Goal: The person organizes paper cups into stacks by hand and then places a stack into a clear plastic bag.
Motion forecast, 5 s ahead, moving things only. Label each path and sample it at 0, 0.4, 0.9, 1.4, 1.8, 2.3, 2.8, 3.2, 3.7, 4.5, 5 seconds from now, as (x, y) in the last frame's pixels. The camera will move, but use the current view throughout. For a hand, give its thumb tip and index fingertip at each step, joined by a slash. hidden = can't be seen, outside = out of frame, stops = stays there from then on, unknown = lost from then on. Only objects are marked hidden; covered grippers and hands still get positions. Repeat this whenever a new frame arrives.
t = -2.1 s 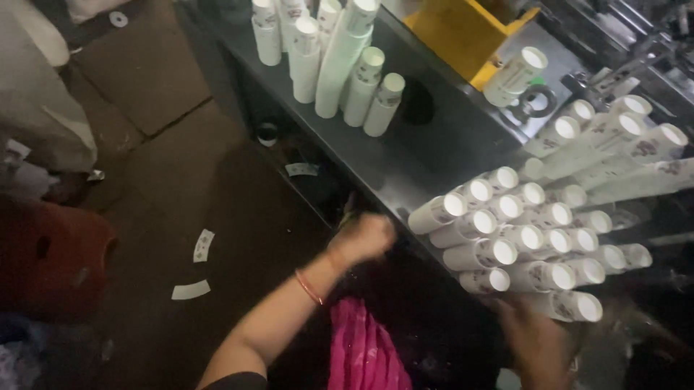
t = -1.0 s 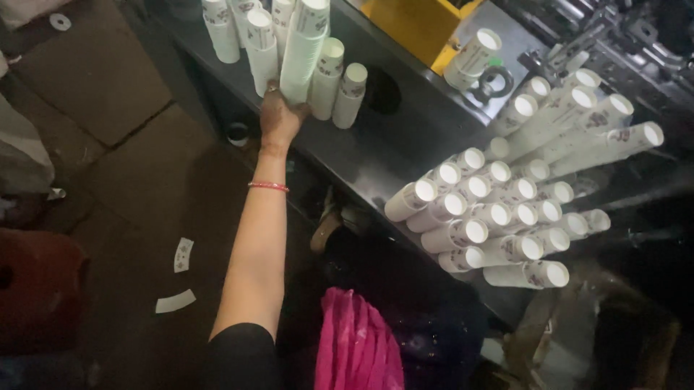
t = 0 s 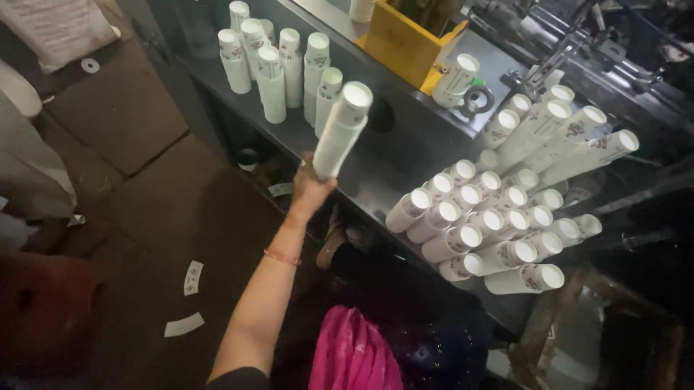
tall stack of paper cups: (340, 130) (450, 207) (514, 263) (550, 152) (522, 24) (551, 300) (575, 380) (540, 295) (541, 276) (542, 274) (568, 308)
left hand: (335, 176)/(318, 154) (397, 240)/(389, 210) (416, 274)/(413, 239) (378, 220)/(384, 205) (357, 199)/(381, 212) (424, 259)/(436, 287) (455, 296)/(464, 295) (433, 280)/(438, 277) (452, 277)/(446, 283) (466, 280)/(459, 289) (456, 280)/(456, 297)

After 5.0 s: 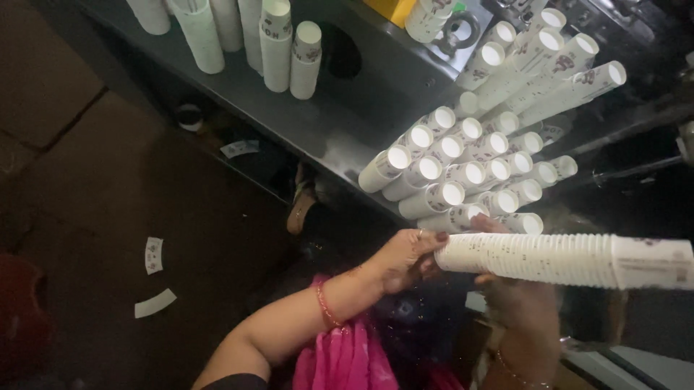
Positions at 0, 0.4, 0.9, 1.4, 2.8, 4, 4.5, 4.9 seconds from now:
tall stack of paper cups: (564, 258) (565, 258) (613, 45) (602, 75) hidden hidden hidden hidden
short stack of paper cups: hidden hidden (413, 190) (418, 217) (494, 242) (495, 221) (444, 286) (361, 167)
left hand: (444, 237)/(444, 254) (441, 238)/(432, 249) (393, 190)/(399, 198) (398, 211)/(407, 224) (419, 237)/(416, 241) (455, 231)/(443, 236) (435, 303)/(434, 273) (361, 184)/(347, 161)
right hand: (472, 266)/(484, 231) (466, 260)/(475, 238) (518, 59)/(549, 31) (489, 97)/(517, 72) (452, 248)/(460, 234) (477, 233)/(499, 212) (439, 306)/(451, 279) unknown

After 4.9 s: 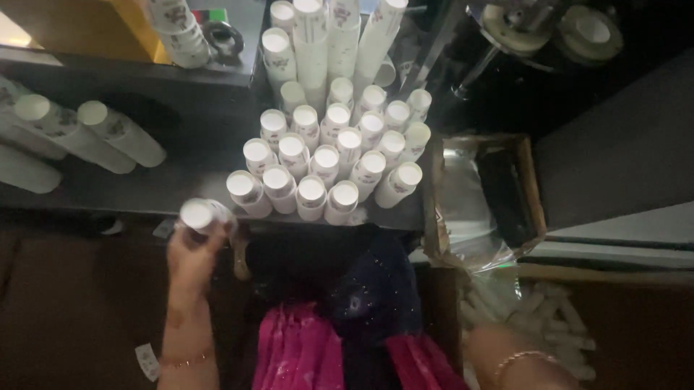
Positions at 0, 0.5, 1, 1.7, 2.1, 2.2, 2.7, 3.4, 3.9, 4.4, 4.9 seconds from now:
short stack of paper cups: (206, 218) (194, 187) stops
medium stack of paper cups: (342, 203) (342, 203) (342, 203) (342, 203) (342, 203) (342, 203) (342, 203) (342, 203) (342, 203) (342, 203) (342, 269)
clear plastic bag: (468, 206) (465, 195) (420, 242) (395, 266) (333, 279) (329, 290) (376, 296) (359, 305) (352, 323) (347, 269) (344, 271)
left hand: (228, 229)/(208, 214) (202, 206)/(182, 199) (355, 247)/(356, 239) (344, 263)/(345, 262) (276, 251)/(291, 234) (269, 255)/(285, 245) (351, 275)/(357, 275) (330, 263)/(337, 253) (337, 273)/(347, 269) (324, 237)/(327, 231) (325, 243)/(325, 237)

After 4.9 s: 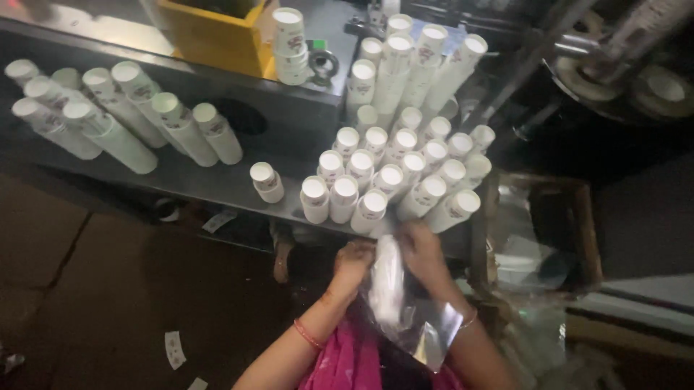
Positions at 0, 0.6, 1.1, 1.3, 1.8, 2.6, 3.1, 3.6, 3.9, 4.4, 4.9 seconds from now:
medium stack of paper cups: (387, 282) (424, 336) hidden hidden hidden hidden hidden hidden hidden hidden hidden
medium stack of paper cups: (453, 210) (453, 210) (453, 210) (453, 210) (453, 210) (453, 210) (453, 210) (453, 210) (391, 242) (389, 323) (427, 355)
clear plastic bag: (388, 284) (424, 336) hidden hidden hidden hidden hidden hidden hidden hidden hidden
clear plastic bag: hidden hidden (430, 328) (410, 313) (412, 305) (407, 302) (410, 324) (411, 230) (392, 244) (393, 318) (434, 356)
left hand: (372, 254)/(373, 248) (425, 316)/(424, 303) (429, 272)/(431, 278) (413, 262)/(408, 263) (405, 273)/(395, 276) (394, 277)/(407, 256) (401, 298)/(399, 294) (379, 228)/(381, 222) (369, 240)/(370, 237) (390, 259)/(389, 244) (453, 325)/(452, 317)
right hand: (402, 237)/(402, 230) (437, 300)/(444, 286) (463, 329)/(468, 299) (413, 309)/(409, 299) (454, 235)/(463, 227) (404, 288)/(402, 265) (404, 284)/(409, 284) (419, 214)/(420, 208) (404, 228)/(404, 225) (398, 270)/(393, 262) (460, 361)/(466, 344)

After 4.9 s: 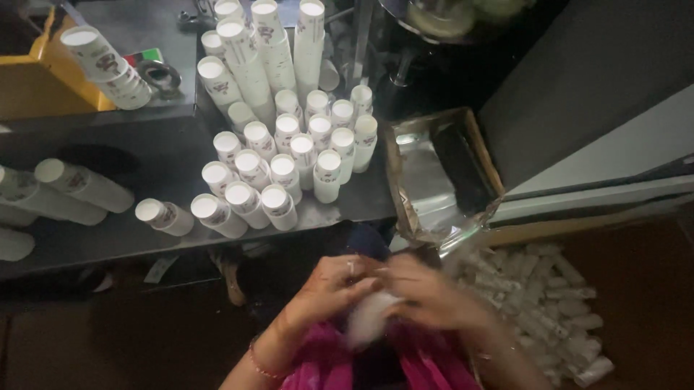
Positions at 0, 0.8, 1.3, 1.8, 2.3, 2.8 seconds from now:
medium stack of paper cups: (326, 175) (326, 175) (326, 175) (326, 175) (326, 175) (322, 194)
clear plastic bag: hidden (458, 237) (461, 218) (413, 203) (352, 226) (329, 281)
left hand: (376, 282)/(376, 274) (443, 225)/(443, 219) (450, 232)/(445, 216) (400, 194)/(401, 192) (329, 228)/(320, 230) (319, 272)/(322, 257)
right hand: (395, 310)/(395, 293) (481, 233)/(481, 216) (484, 228)/(483, 213) (422, 202)/(414, 186) (334, 188)/(336, 173) (321, 191)/(324, 177)

